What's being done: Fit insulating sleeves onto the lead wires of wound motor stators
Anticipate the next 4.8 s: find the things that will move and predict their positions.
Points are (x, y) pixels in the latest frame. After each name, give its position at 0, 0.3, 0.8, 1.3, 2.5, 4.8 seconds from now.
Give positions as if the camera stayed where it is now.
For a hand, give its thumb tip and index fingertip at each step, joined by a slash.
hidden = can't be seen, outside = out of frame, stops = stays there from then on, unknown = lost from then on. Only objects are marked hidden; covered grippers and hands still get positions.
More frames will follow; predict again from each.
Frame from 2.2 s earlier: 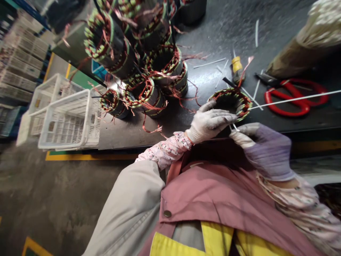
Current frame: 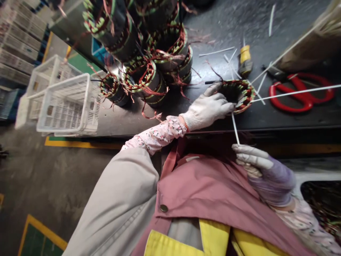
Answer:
wound motor stator: (234, 97) (235, 95) (236, 96) (236, 93) (231, 90) (222, 104)
red-handled scissors: (296, 90) (296, 90) (296, 90) (296, 90) (296, 90) (292, 115)
white insulating sleeve: (296, 92) (305, 81) (303, 82) (308, 79) (303, 76) (279, 105)
white insulating sleeve: (282, 55) (282, 44) (282, 44) (280, 44) (278, 42) (262, 71)
white insulating sleeve: (235, 129) (237, 130) (234, 129) (234, 119) (226, 116) (237, 136)
left hand: (225, 114)/(232, 109) (225, 115)/(233, 103) (224, 115)/(233, 102) (228, 112)/(236, 111) (225, 105)/(233, 104) (216, 122)/(220, 111)
right hand: (236, 161)/(235, 161) (238, 160)/(238, 158) (234, 153)/(234, 150) (234, 126)/(233, 128) (243, 122)/(238, 122) (274, 116)/(288, 107)

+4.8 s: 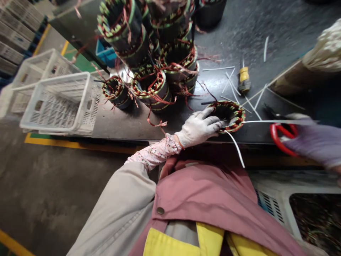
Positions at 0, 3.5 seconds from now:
wound motor stator: (227, 116) (111, 78)
wound motor stator: (150, 85) (219, 121)
red-handled scissors: (284, 131) (294, 116)
left hand: (218, 132)/(222, 122) (207, 150)/(222, 132)
right hand: (269, 131)/(280, 123) (232, 140)/(263, 120)

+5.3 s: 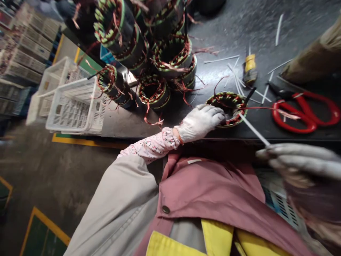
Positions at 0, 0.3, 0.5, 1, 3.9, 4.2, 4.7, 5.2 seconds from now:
wound motor stator: (227, 110) (230, 108) (230, 108) (229, 109) (231, 109) (235, 106) stops
white insulating sleeve: (255, 130) (237, 142) (234, 142) (232, 139) (272, 122) (309, 102) (309, 106) (312, 106)
white insulating sleeve: hidden hidden hidden hidden (247, 131) (239, 142) (232, 126) (236, 126)
left hand: (217, 128)/(225, 117) (222, 124)/(235, 107) (223, 126)/(233, 110) (224, 125)/(233, 109) (221, 125)/(227, 121) (224, 126)/(235, 113) (232, 122)/(235, 105) (231, 123)/(237, 122)
right hand: (271, 160)/(267, 150) (244, 176)/(242, 175) (241, 171)/(241, 169) (236, 161)/(237, 159) (271, 158)/(263, 146) (242, 175)/(239, 169) (234, 132)/(238, 128) (228, 125)/(233, 130)

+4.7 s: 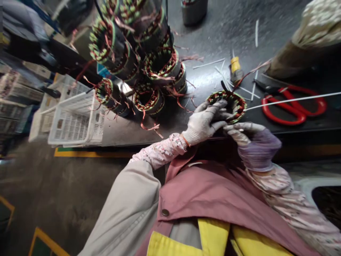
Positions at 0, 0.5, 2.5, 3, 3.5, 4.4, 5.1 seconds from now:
wound motor stator: (226, 107) (226, 107) (220, 108) (220, 107) (234, 109) (232, 108) (233, 105)
white insulating sleeve: (293, 100) (296, 100) (281, 95) (284, 97) (300, 110) (304, 100) (303, 95)
white insulating sleeve: (226, 125) (229, 125) (256, 136) (246, 128) (300, 67) (287, 59) (286, 54)
white insulating sleeve: hidden hidden hidden hidden (245, 132) (230, 130) (234, 124)
left hand: (225, 121)/(226, 105) (225, 122)/(230, 120) (216, 128)/(218, 113) (204, 119)/(215, 110) (220, 126)/(229, 115) (228, 120)/(229, 103) (229, 121)/(236, 117)
right hand: (228, 130)/(231, 126) (221, 124)/(227, 129) unknown

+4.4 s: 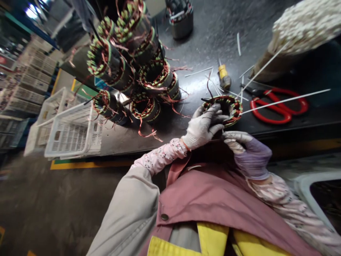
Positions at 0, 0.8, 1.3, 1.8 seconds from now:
wound motor stator: (223, 112) (224, 109) (220, 111) (213, 115)
red-handled scissors: (274, 102) (274, 102) (274, 102) (273, 118)
white insulating sleeve: (285, 101) (283, 97) (274, 99) (265, 101)
white insulating sleeve: (264, 67) (263, 63) (266, 68) (245, 76)
white insulating sleeve: (223, 132) (227, 126) (230, 132) (233, 137)
left hand: (221, 123)/(220, 107) (222, 124)/(229, 120) (216, 130)/(222, 121) (213, 131)/(210, 124)
right hand: (225, 138)/(224, 137) (227, 136)/(238, 140) unknown

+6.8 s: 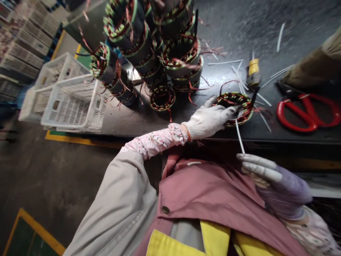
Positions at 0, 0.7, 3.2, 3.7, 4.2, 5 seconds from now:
wound motor stator: (233, 110) (233, 109) (231, 110) (222, 108) (232, 108) (234, 108)
white insulating sleeve: (240, 137) (239, 125) (292, 121) (275, 118) (300, 114) (305, 109)
left hand: (223, 126)/(236, 113) (230, 120)/(236, 112) (222, 126)/(232, 117) (216, 124)/(222, 117) (227, 125)/(230, 117) (228, 120)/(232, 103)
right hand: (244, 172)/(238, 169) (237, 133)/(238, 131) unknown

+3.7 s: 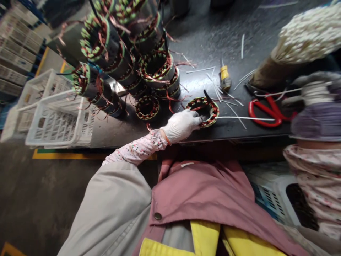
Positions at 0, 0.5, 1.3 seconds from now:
wound motor stator: (202, 112) (211, 111) (213, 112)
white insulating sleeve: (246, 118) (264, 113) (267, 109)
left hand: (198, 128)/(204, 120) (209, 128)/(211, 120) (209, 123)/(210, 107)

